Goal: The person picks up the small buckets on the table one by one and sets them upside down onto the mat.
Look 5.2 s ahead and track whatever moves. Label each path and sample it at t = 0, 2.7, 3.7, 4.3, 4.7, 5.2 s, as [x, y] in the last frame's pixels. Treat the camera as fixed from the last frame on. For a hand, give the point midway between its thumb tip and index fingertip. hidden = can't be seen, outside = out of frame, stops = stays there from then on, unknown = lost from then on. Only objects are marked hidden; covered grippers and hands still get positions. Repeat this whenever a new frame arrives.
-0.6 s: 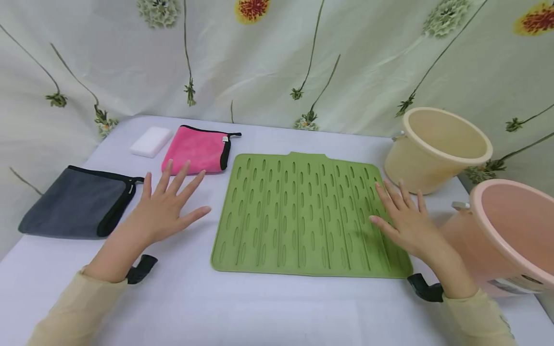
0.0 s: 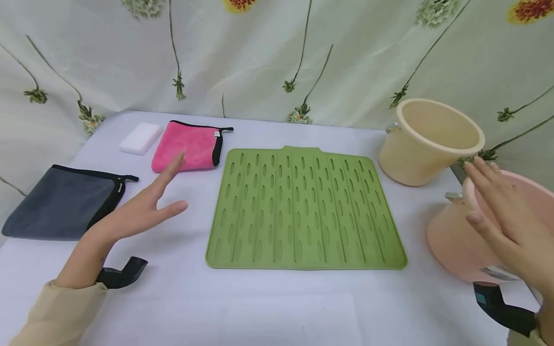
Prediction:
pink plastic bucket: [481, 229] hidden [336, 193] [302, 186] [286, 186] [282, 188]

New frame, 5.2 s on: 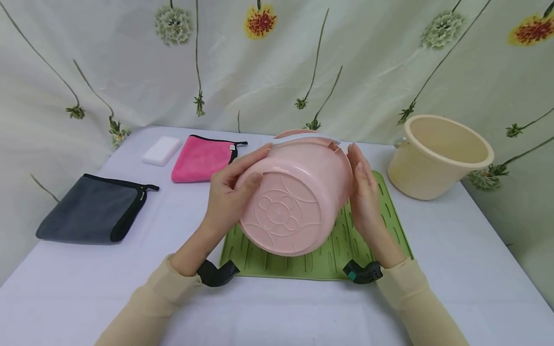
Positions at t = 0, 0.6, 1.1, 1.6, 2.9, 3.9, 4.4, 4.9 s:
pink plastic bucket: [295, 195] [279, 193] [287, 176] [279, 169] stops
left hand: [254, 161] [245, 150] [261, 124] [266, 112] [254, 116] [226, 214] [230, 232] [230, 234]
right hand: [343, 154] [306, 193] [315, 146] [307, 140] [308, 143] [403, 102] [480, 81] [444, 101]

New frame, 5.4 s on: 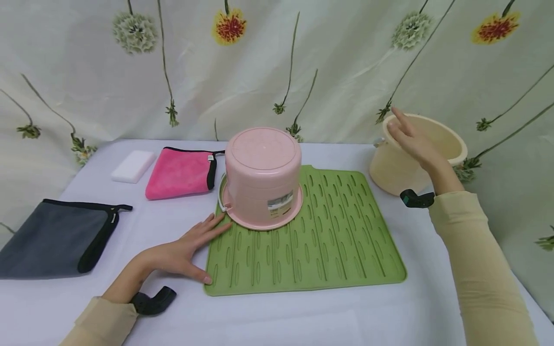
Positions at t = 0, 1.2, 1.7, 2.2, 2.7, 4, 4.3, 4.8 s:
beige plastic bucket: [413, 156] [416, 156] [426, 158] [413, 159] [404, 167] [368, 206] [365, 210] [366, 217]
right hand: [379, 115] [374, 139] [401, 131] [413, 124] [432, 133] [418, 179] [416, 182] [415, 185]

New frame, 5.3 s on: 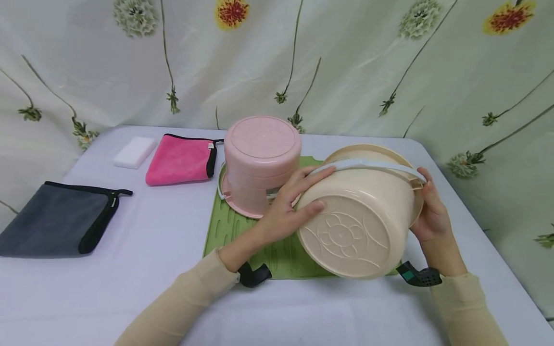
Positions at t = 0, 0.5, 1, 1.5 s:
beige plastic bucket: [361, 211] [361, 206] [361, 193] [358, 177]
left hand: [318, 185] [322, 173] [332, 149] [342, 128]
right hand: [411, 176] [402, 164] [383, 199] [378, 181]

